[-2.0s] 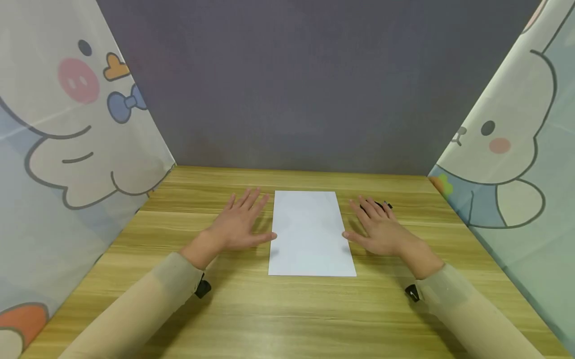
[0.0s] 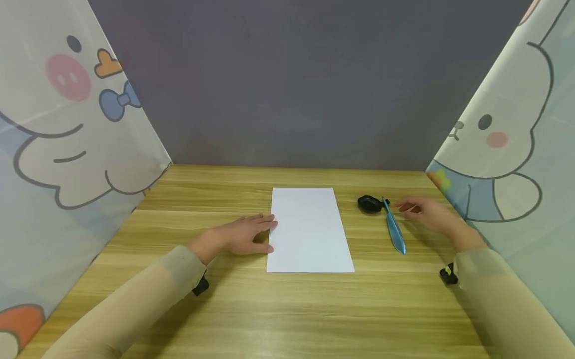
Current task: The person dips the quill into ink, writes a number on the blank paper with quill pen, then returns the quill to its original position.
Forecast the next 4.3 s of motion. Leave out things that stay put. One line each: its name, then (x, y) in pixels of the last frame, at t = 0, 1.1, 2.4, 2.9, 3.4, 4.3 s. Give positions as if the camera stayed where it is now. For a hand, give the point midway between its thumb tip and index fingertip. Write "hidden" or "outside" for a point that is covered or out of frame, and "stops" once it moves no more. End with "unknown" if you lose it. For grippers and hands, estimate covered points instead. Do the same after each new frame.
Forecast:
blue feather quill pen: (394, 228) (392, 228) (396, 172) (398, 168) (402, 168) (396, 172)
right hand: (403, 212) (393, 215) (395, 188) (394, 187) (391, 188) (382, 193)

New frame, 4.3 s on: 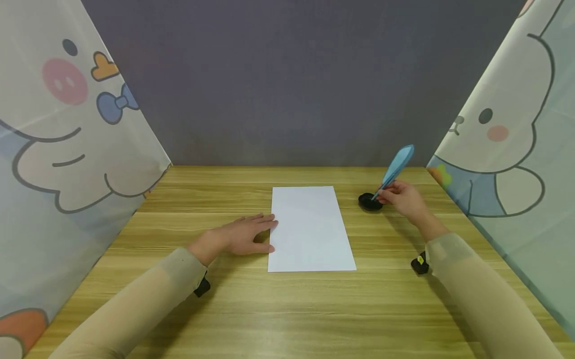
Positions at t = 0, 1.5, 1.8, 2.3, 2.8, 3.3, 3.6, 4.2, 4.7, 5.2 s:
blue feather quill pen: (394, 170) (384, 165) (371, 162) (346, 162) (332, 159) (328, 159) (327, 160) (322, 163) stops
right hand: (383, 190) (370, 184) (357, 181) (334, 180) (322, 177) (319, 176) (317, 177) stops

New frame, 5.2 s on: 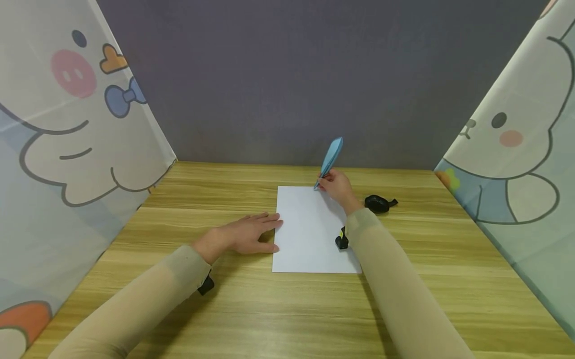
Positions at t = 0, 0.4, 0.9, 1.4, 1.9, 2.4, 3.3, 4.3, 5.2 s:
blue feather quill pen: (329, 163) (329, 163) (329, 163) (329, 163) (328, 163) (325, 163) (319, 165) (315, 166) (310, 168)
right hand: (319, 178) (320, 178) (320, 178) (320, 179) (319, 179) (317, 180) (312, 182) (309, 184) (303, 188)

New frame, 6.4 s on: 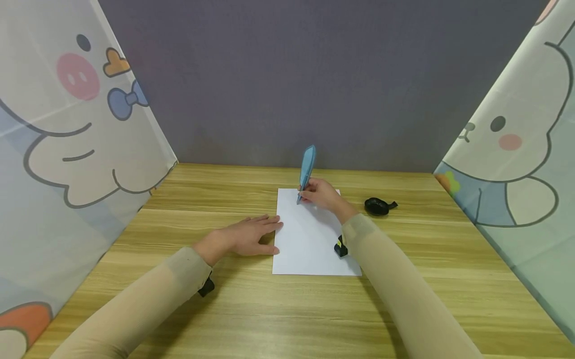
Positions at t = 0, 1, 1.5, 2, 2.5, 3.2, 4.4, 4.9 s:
blue feather quill pen: (306, 173) (299, 177) (296, 179) (293, 181) (291, 184) (289, 188) (287, 199) (287, 203)
right hand: (299, 193) (293, 198) (290, 201) (287, 204) (286, 208) (284, 213) (284, 225) (284, 231)

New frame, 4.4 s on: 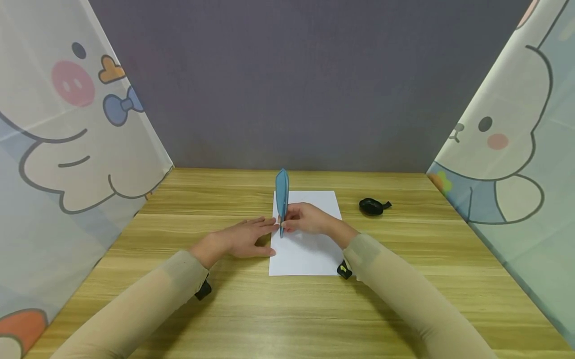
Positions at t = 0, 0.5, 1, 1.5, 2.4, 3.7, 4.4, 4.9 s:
blue feather quill pen: (282, 200) (283, 205) (286, 209) (290, 213) (303, 218) (325, 218) (336, 215) (341, 211)
right hand: (280, 227) (280, 232) (283, 237) (288, 241) (301, 247) (323, 248) (334, 244) (339, 239)

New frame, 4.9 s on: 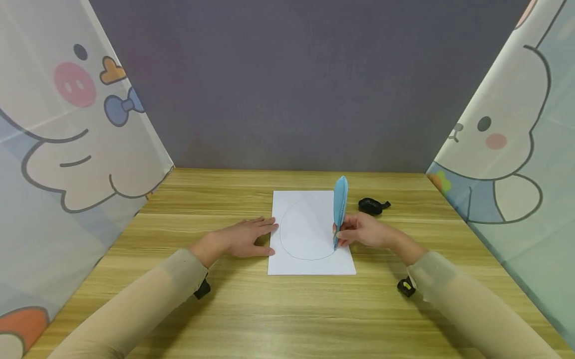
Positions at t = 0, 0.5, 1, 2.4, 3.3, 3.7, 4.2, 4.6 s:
blue feather quill pen: (340, 210) (341, 205) (342, 198) (337, 187) (330, 183) (327, 182) (320, 182) (316, 182)
right hand: (338, 239) (339, 232) (340, 224) (332, 210) (325, 205) (321, 204) (315, 204) (310, 204)

